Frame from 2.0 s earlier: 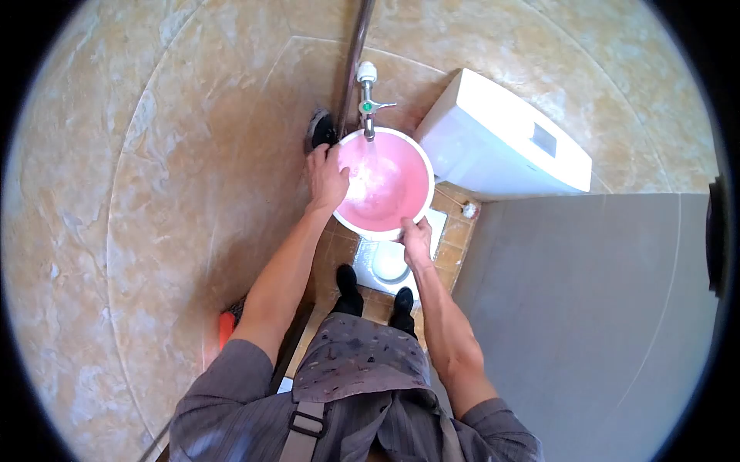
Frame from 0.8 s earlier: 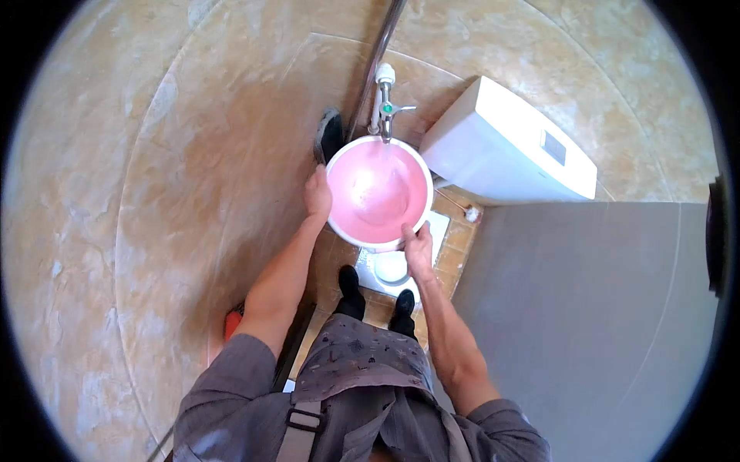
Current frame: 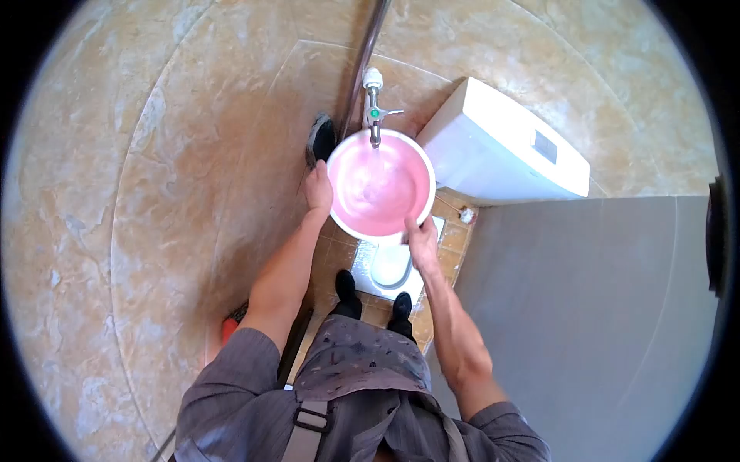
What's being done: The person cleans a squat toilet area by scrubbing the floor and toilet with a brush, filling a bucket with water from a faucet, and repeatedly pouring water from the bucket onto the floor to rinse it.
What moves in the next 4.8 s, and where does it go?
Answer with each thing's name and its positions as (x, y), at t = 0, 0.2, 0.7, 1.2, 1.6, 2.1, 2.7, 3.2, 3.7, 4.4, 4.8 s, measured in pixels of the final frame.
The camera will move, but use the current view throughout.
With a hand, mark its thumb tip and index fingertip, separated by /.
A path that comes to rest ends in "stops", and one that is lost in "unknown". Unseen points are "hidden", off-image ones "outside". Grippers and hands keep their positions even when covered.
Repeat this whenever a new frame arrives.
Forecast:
pink plastic bucket with white rim: (380, 185) (370, 189) (390, 194) (385, 225) (368, 306) (328, 408) outside outside outside outside outside
left hand: (322, 160)/(327, 170) (315, 169)/(323, 178) (333, 158)/(336, 168) (320, 209)/(327, 213) (321, 325)/(331, 324) (329, 425)/(332, 420) outside outside outside outside outside
right hand: (408, 216)/(412, 208) (400, 221)/(410, 206) (414, 229)/(415, 224) (420, 252)/(419, 244) (408, 305)/(404, 296) (340, 397)/(335, 392) outside outside outside outside outside

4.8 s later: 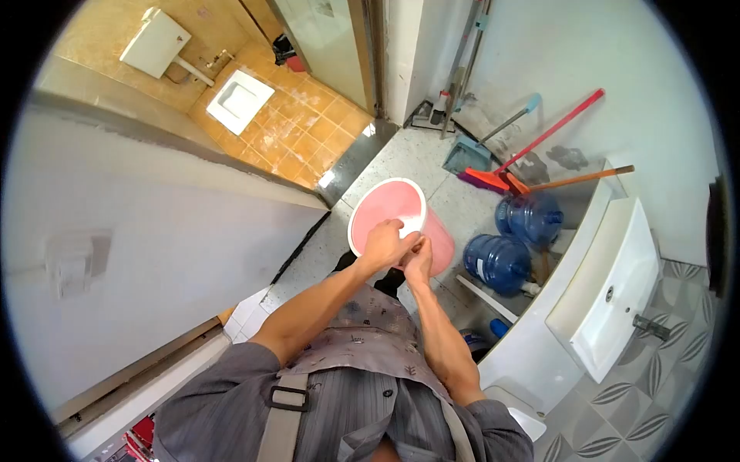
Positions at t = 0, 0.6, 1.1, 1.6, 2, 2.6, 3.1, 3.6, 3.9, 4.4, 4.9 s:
pink plastic bucket with white rim: (394, 224) (369, 154) (422, 167) (419, 178) (349, 149) (367, 121) (438, 140) (451, 159) (462, 171) (466, 190) (342, 117)
left hand: (412, 235)/(400, 229) (396, 173)/(393, 170) (447, 179)/(444, 176) (401, 170)/(402, 167) (327, 143)/(329, 142) (360, 118)/(360, 117) (431, 154)/(434, 153) (430, 153)/(432, 152) (442, 162)/(443, 163) (415, 167)/(422, 163) (290, 132)/(293, 127)
right hand: (404, 243)/(410, 243) (404, 189)/(402, 188) (472, 198)/(460, 205) (450, 205)/(449, 214) (379, 165)/(379, 172) (426, 154)/(407, 168) (486, 182)/(465, 192) (513, 189)/(486, 189) (513, 202)/(490, 202) (524, 202)/(497, 200) (397, 84)/(394, 109)

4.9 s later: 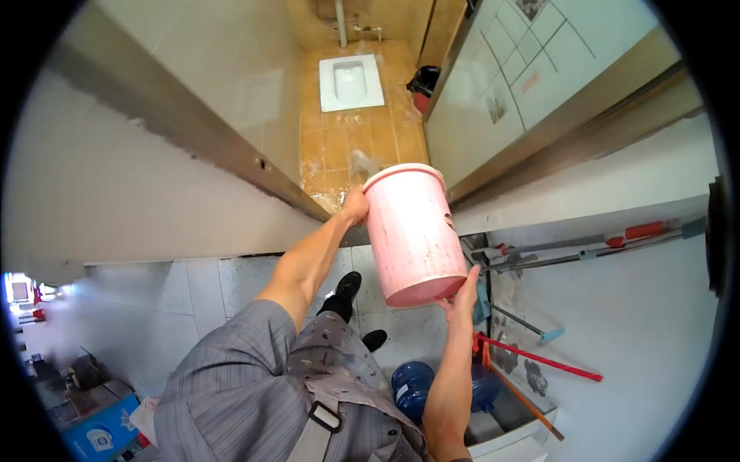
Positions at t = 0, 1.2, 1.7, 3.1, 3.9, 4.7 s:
pink plastic bucket with white rim: (414, 236) (294, 369) (170, 363) (101, 247) (114, 161) (147, 96)
left hand: (363, 196)/(369, 193) (307, 391)/(307, 385) (170, 376)/(163, 368) (86, 238)/(91, 244) (101, 148)/(104, 156) (132, 104)/(135, 103)
right hand: (479, 266)/(457, 270) (330, 373)/(337, 371) (192, 358)/(193, 351) (109, 228)/(113, 232) (127, 163)/(128, 168) (160, 96)/(160, 100)

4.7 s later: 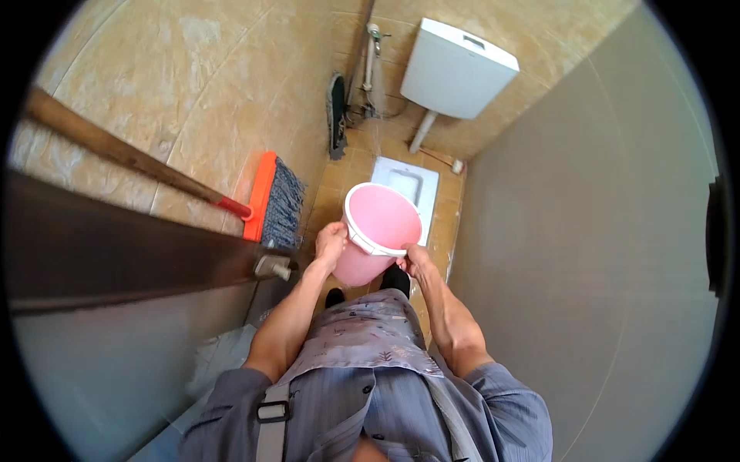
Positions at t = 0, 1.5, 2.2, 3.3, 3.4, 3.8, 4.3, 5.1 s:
pink plastic bucket with white rim: (377, 230) (379, 79) (382, 81) (381, 80) (381, 82) (388, 82) (385, 81) (380, 75)
left hand: (344, 230)/(345, 226) (344, 228)/(345, 230) (350, 219)/(350, 220) (368, 101)/(364, 102) (367, 102)/(362, 103) (365, 89)/(363, 88) (380, 67)/(381, 67) (380, 71)/(382, 71)
right hand: (402, 245)/(398, 249) (398, 97)/(396, 96) (400, 95)/(397, 98) (395, 93)/(390, 100) (391, 92)/(387, 103) (404, 100)/(401, 107) (398, 100)/(394, 103) (392, 92)/(388, 97)

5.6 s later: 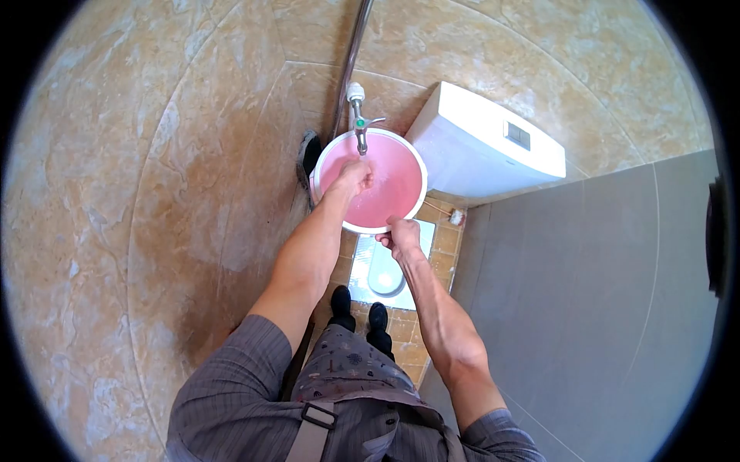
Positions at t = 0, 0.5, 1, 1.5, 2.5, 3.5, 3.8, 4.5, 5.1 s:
pink plastic bucket with white rim: (370, 181) (376, 186) (361, 196) (372, 188) (375, 195) (380, 196) (379, 192) (364, 184) (348, 181)
left hand: (367, 159)/(370, 164) (337, 169)/(333, 157) (313, 174)/(313, 185) (318, 164)/(321, 175) (322, 166)/(328, 175) (370, 152)/(371, 152) (368, 161)/(367, 158) (331, 194)/(327, 186) (325, 196)/(318, 188)
right hand: (390, 218)/(383, 222) (390, 225)/(384, 229) (386, 228)/(380, 233) (397, 222)/(392, 228) (399, 219)/(396, 231) (397, 228)/(397, 231) (395, 225)/(395, 229) (400, 195)/(400, 207) (372, 134)/(377, 122)

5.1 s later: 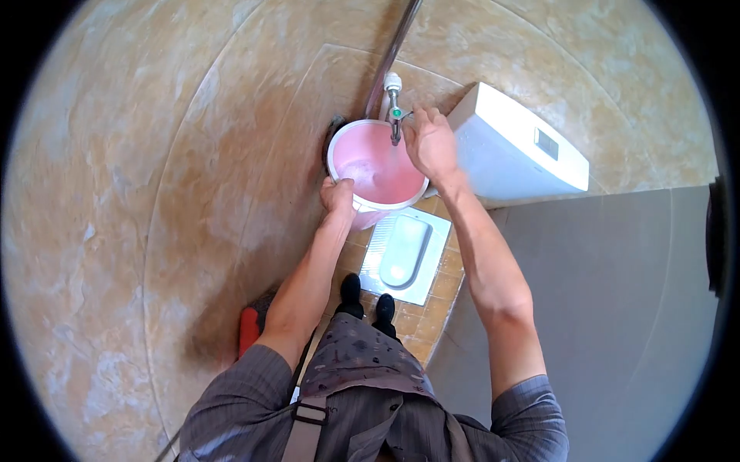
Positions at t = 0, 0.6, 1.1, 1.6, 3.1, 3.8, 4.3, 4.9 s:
pink plastic bucket with white rim: (377, 169) (392, 205) (391, 266) (371, 284) (402, 400) (373, 449) outside outside
chrome faucet lever with green cap: (400, 113) (372, 106) (372, 106) (383, 106) hidden hidden hidden hidden
left hand: (352, 181)/(346, 172) (362, 219)/(356, 210) (363, 285)/(357, 276) (345, 307)/(341, 301) (368, 402)/(366, 386) (356, 446)/(354, 441) outside outside
right hand: (409, 125)/(415, 114) (435, 229)/(447, 214) (436, 215)/(448, 192) (390, 121)/(386, 121) (422, 418)/(421, 410) (380, 458)/(378, 455) outside outside

